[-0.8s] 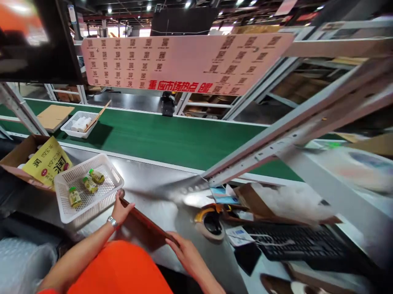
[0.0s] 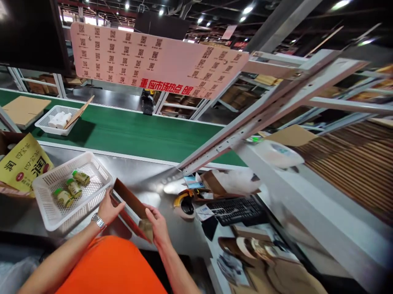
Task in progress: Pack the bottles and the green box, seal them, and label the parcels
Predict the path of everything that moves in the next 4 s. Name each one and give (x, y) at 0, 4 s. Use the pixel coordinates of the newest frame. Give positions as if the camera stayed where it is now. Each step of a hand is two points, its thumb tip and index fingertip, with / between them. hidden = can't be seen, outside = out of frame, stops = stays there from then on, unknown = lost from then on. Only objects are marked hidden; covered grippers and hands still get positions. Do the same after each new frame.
small cardboard box with green print: (132, 212) (116, 223)
yellow tape dispenser: (185, 205) (128, 216)
left hand: (122, 202)/(112, 186) (110, 198)/(107, 208)
right hand: (149, 208)/(145, 203) (132, 230)/(130, 215)

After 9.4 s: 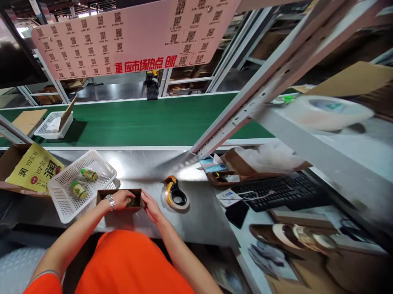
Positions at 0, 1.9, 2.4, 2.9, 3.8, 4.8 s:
small cardboard box with green print: (120, 200) (148, 199) (150, 195) (143, 196) stops
green-capped bottle: (79, 190) (79, 190) (79, 190) (78, 192) (140, 198) (140, 194)
left hand: (130, 200)/(136, 199) (144, 191)/(154, 190) (82, 188)/(85, 182) (79, 194)/(76, 191) (135, 197)/(135, 200) (91, 179)/(91, 174)
right hand: (140, 192)/(138, 189) (156, 212)/(160, 177) (158, 200)/(163, 180) (152, 201)/(155, 179) (151, 203)/(153, 181) (155, 203)/(159, 181)

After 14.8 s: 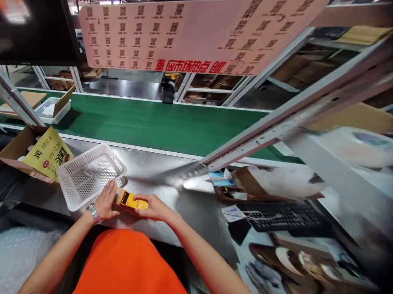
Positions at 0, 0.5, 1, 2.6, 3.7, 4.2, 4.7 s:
small cardboard box with green print: (126, 209) (132, 207) (132, 206) (145, 197) (145, 195) (143, 190) (143, 190)
yellow tape dispenser: (133, 203) (157, 213) (161, 207) (177, 201) stops
white shipping label: (92, 169) (92, 169) (92, 169) (92, 169) (107, 165) (129, 202) (156, 221)
left hand: (117, 212)/(117, 183) (117, 214)/(123, 190) (113, 208)/(125, 192) (116, 180)/(117, 179) (105, 170)/(106, 172) (123, 203)/(129, 193) (158, 237)/(151, 231)
right hand: (140, 213)/(132, 202) (165, 224)/(155, 213) (160, 212)/(158, 202) (138, 194)/(146, 185) (141, 194)/(147, 183) (135, 197)/(138, 202) (159, 238)/(152, 234)

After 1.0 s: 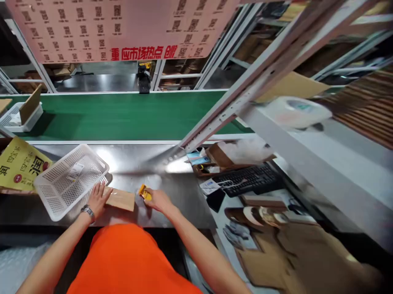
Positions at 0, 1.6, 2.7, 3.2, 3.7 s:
small cardboard box with green print: (120, 201) (131, 189) (132, 187) (128, 183) (128, 183)
yellow tape dispenser: (146, 195) (160, 186) stops
white shipping label: (76, 170) (76, 170) (89, 166) (114, 198) (137, 211)
left hand: (102, 206)/(111, 188) (100, 179)/(102, 178) (88, 171)/(90, 173) (109, 200)/(114, 189) (142, 225)/(137, 220)
right hand: (146, 200)/(143, 191) (125, 187)/(131, 178) (127, 186)/(132, 176) (119, 192)/(122, 196) (142, 226)/(137, 223)

